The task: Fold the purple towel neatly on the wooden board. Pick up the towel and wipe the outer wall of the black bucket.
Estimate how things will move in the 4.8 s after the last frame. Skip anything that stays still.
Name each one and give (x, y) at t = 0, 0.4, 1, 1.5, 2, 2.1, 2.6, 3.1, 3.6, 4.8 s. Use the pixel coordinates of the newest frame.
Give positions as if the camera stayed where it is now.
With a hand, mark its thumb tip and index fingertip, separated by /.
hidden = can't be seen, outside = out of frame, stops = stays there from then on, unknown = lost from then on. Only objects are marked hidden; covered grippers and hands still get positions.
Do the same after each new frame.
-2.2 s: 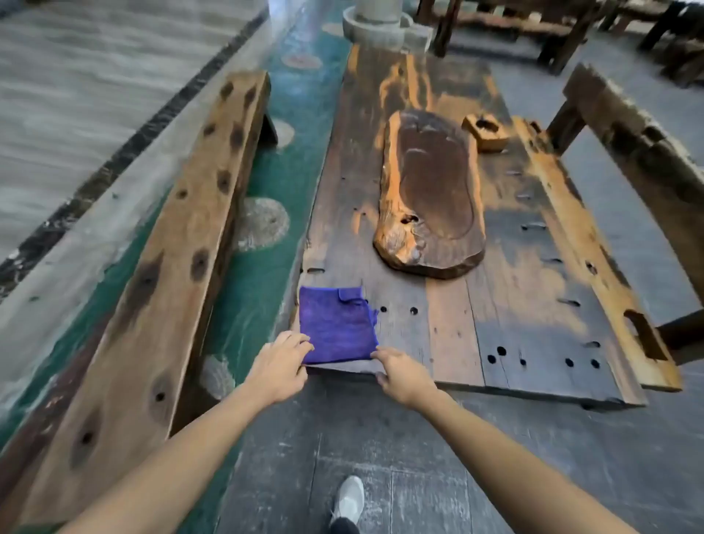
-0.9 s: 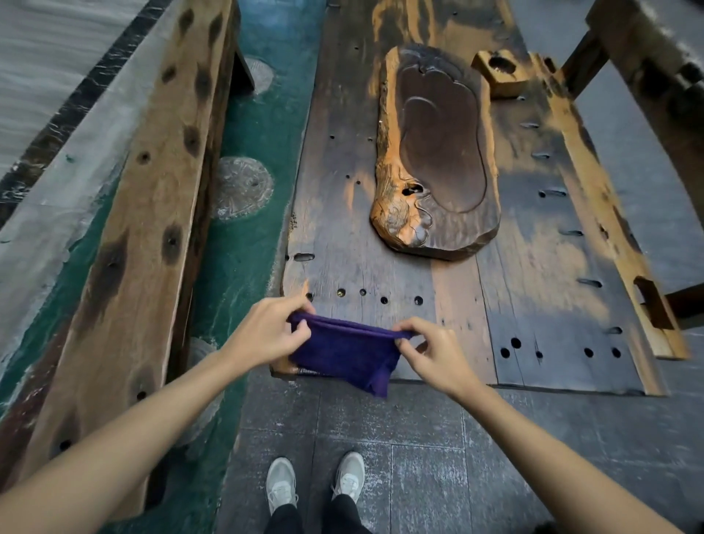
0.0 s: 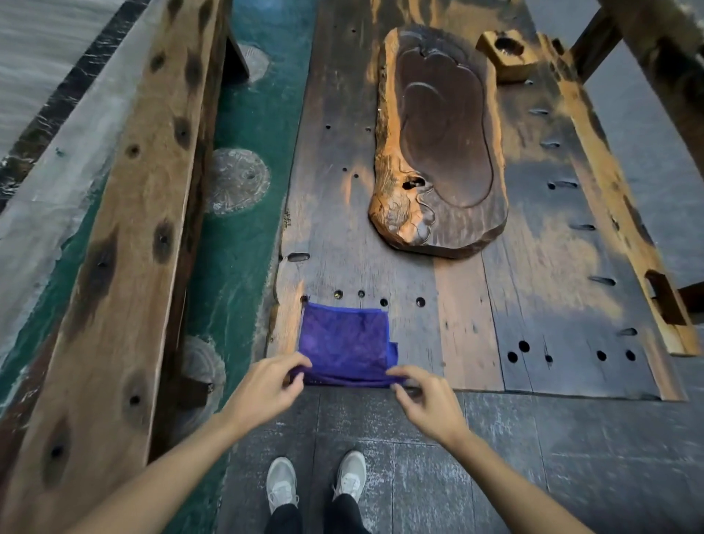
purple towel: (347, 346) (348, 334) (347, 333) (352, 340) (348, 346) (340, 349) (331, 355) (325, 350) (198, 425) outside
left hand: (300, 375)/(311, 368) (315, 311)/(318, 304) (340, 356)/(338, 315) (314, 321)/(326, 324) (326, 340)/(327, 336) (327, 341)/(329, 338) (334, 332)/(329, 339) (314, 339)/(323, 332) (178, 428)/(179, 411) outside
right hand: (395, 388)/(385, 377) (393, 324)/(397, 313) (354, 362)/(359, 322) (391, 319)/(392, 315) (373, 328)/(385, 318) (354, 335)/(364, 319) (351, 339)/(347, 322) (327, 337)/(318, 333) (188, 423)/(182, 414) outside

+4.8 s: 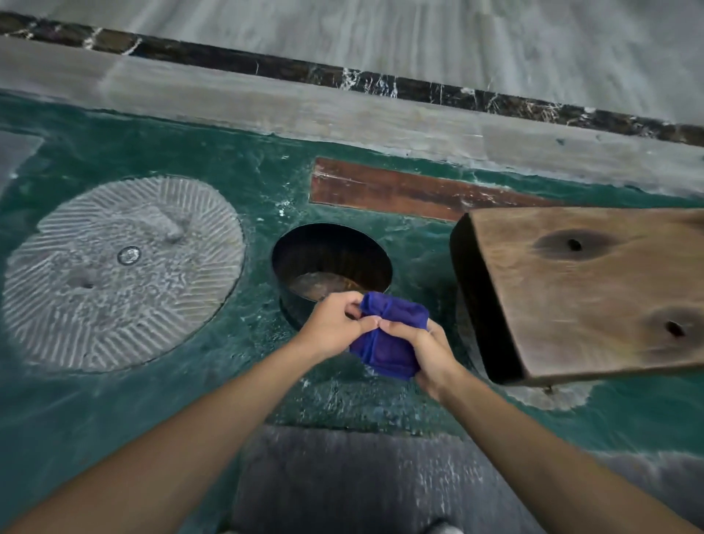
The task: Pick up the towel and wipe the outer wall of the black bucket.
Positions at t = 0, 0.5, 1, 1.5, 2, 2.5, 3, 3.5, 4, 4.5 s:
purple towel: (389, 336) (401, 284) (414, 270) (354, 317) (390, 340) (386, 266) (353, 310) (374, 371) (401, 274) (351, 315)
black bucket: (331, 273) (324, 303) (329, 323) (329, 329) (334, 329) (341, 332) (333, 329) (343, 327) stops
left hand: (378, 321)/(377, 317) (343, 311)/(347, 305) (330, 264)/(339, 258) (308, 262)/(318, 253) (317, 264)/(342, 253) (317, 271)/(335, 273) (310, 267)/(334, 270) (317, 270)/(331, 262) (309, 273)/(331, 272) (314, 266)/(334, 269)
right hand: (378, 325)/(382, 311) (398, 285)/(401, 269) (409, 269)/(411, 256) (371, 335)/(343, 309) (397, 348)/(372, 328) (381, 271)/(371, 251) (365, 328)/(344, 302) (387, 392)/(362, 370) (398, 272)/(387, 252) (365, 333)/(341, 306)

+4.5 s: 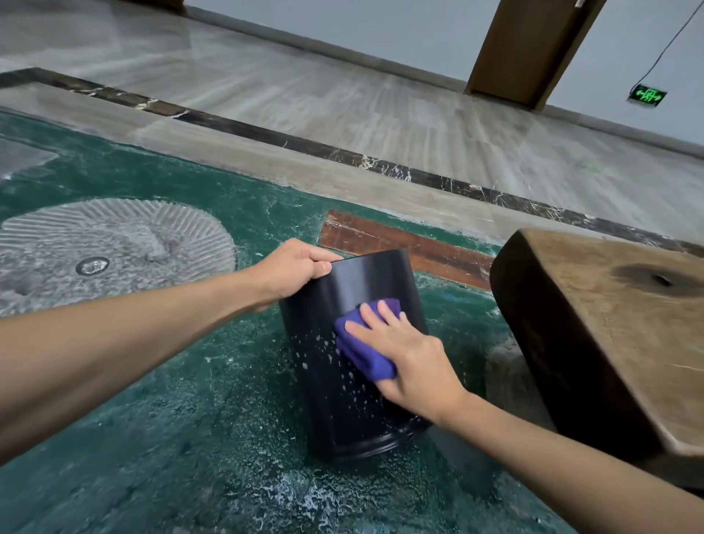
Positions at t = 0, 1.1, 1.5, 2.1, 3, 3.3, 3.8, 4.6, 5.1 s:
purple towel: (366, 340) (422, 303) (423, 293) (366, 339) (450, 371) (453, 274) (404, 353) (490, 339) (386, 285)
black bucket: (354, 355) (341, 374) (341, 368) (353, 355) (360, 350) (392, 365) (387, 355) (385, 341) (339, 366)
left hand: (326, 269)/(352, 270) (371, 262)/(372, 268) (328, 257)/(349, 260) (353, 242)/(370, 243) (322, 262)/(339, 246) (372, 263)/(393, 254) (380, 256)/(401, 246) (357, 257)/(368, 270) (337, 257)/(344, 259)
right hand: (383, 371)/(355, 325) (423, 304)/(418, 295) (420, 290)/(413, 272) (374, 370)/(355, 328) (451, 378)/(421, 352) (442, 275)/(437, 275) (424, 392)/(392, 345) (484, 341)/(469, 314) (381, 306)/(369, 263)

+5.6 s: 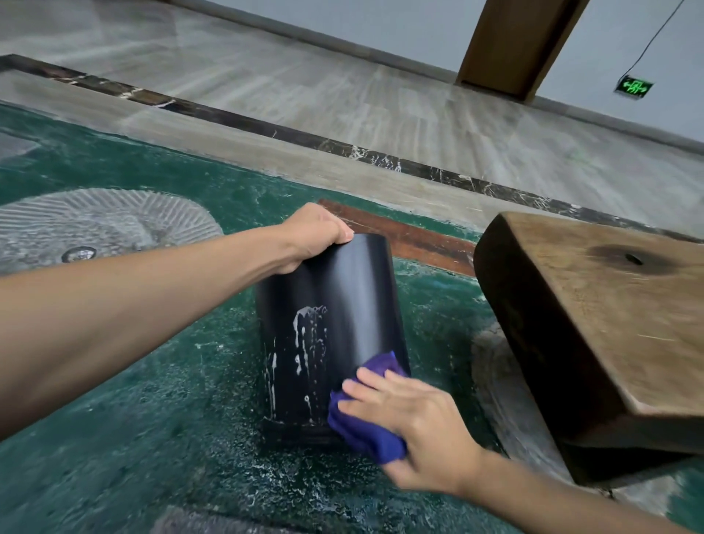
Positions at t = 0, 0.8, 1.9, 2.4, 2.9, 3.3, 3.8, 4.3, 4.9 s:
purple towel: (367, 411) (418, 262) (398, 425) (410, 260) (370, 376) (392, 413) (435, 302) (353, 298) (421, 344)
black bucket: (332, 340) (352, 347) (350, 341) (356, 338) (348, 334) (351, 332) (355, 343) (344, 346) (354, 340)
left hand: (344, 240)/(354, 242) (340, 251)/(355, 264) (315, 262)/(311, 278) (326, 260)/(350, 256) (318, 260)/(343, 249) (303, 264)/(309, 277) (344, 247)/(333, 262) (323, 254)/(343, 263) (349, 237)/(356, 239)
right hand: (380, 453)/(340, 407) (409, 273)/(400, 247) (410, 452)/(379, 409) (403, 265)/(391, 240) (393, 412)/(347, 380) (403, 441)/(370, 410) (434, 298)/(423, 293) (354, 326)/(339, 282) (425, 345)/(401, 298)

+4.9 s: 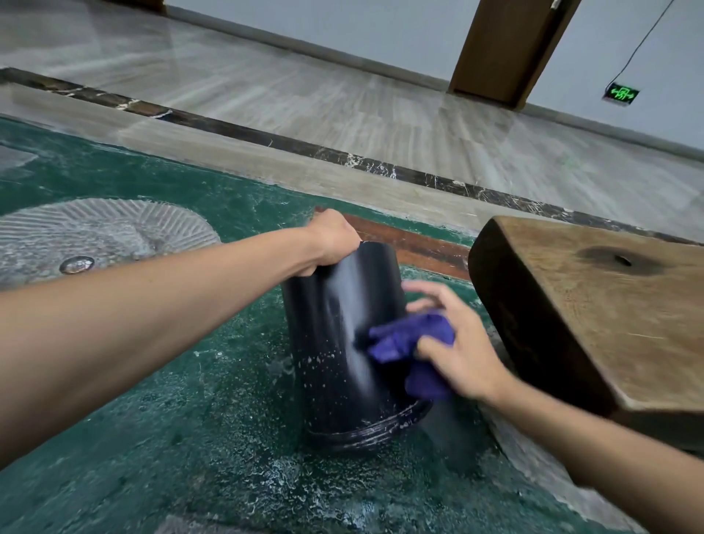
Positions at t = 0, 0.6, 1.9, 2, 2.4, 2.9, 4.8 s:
purple towel: (418, 348) (431, 297) (411, 426) (427, 364) (392, 277) (333, 337) (415, 361)
black bucket: (352, 346) (372, 367) (376, 353) (361, 350) (329, 365) (317, 337) (286, 331)
left hand: (345, 244)/(352, 245) (337, 266)/(345, 273) (360, 253)/(367, 261) (364, 245)/(367, 255) (337, 251)/(344, 257) (327, 232)/(328, 232) (250, 242)/(247, 248)
right hand: (421, 348)/(398, 302) (433, 285)/(441, 294) (417, 434)/(385, 400) (435, 372)/(399, 349) (381, 276)/(374, 259) (329, 368)/(309, 333) (418, 353)/(414, 344)

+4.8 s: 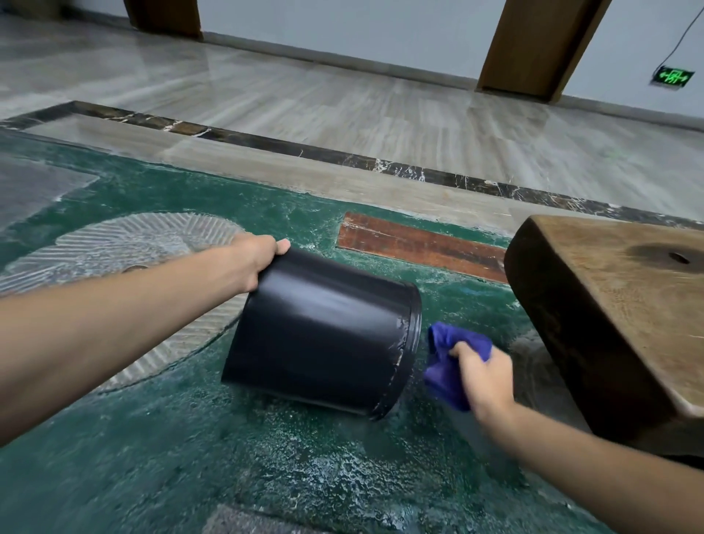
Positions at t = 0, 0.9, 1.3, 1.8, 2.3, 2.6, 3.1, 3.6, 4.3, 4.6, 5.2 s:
purple towel: (452, 362) (438, 293) (395, 335) (430, 377) (426, 330) (435, 321) (421, 292) (411, 319) (416, 377) (441, 356) (449, 308)
black bucket: (323, 333) (339, 312) (334, 306) (331, 306) (332, 302) (340, 296) (334, 314) (332, 310) (337, 300) (336, 303) (355, 280)
left hand: (289, 248)/(286, 254) (279, 297)/(294, 284) (286, 281)/(296, 273) (282, 280)/(282, 266) (287, 286)/(287, 266) (287, 282)/(276, 297) (286, 261)/(291, 272) (292, 251)/(291, 256) (293, 243)/(292, 243) (287, 246)/(287, 247) (286, 278)/(291, 276)
right hand: (455, 354)/(450, 346) (425, 292)/(435, 282) (397, 356)/(384, 319) (425, 378)/(418, 362) (411, 312)/(418, 315) (419, 305)/(432, 309) (407, 295)/(408, 287) (401, 330)/(398, 298) (426, 410)/(380, 377) (432, 336)/(434, 333) (432, 276)/(449, 290)

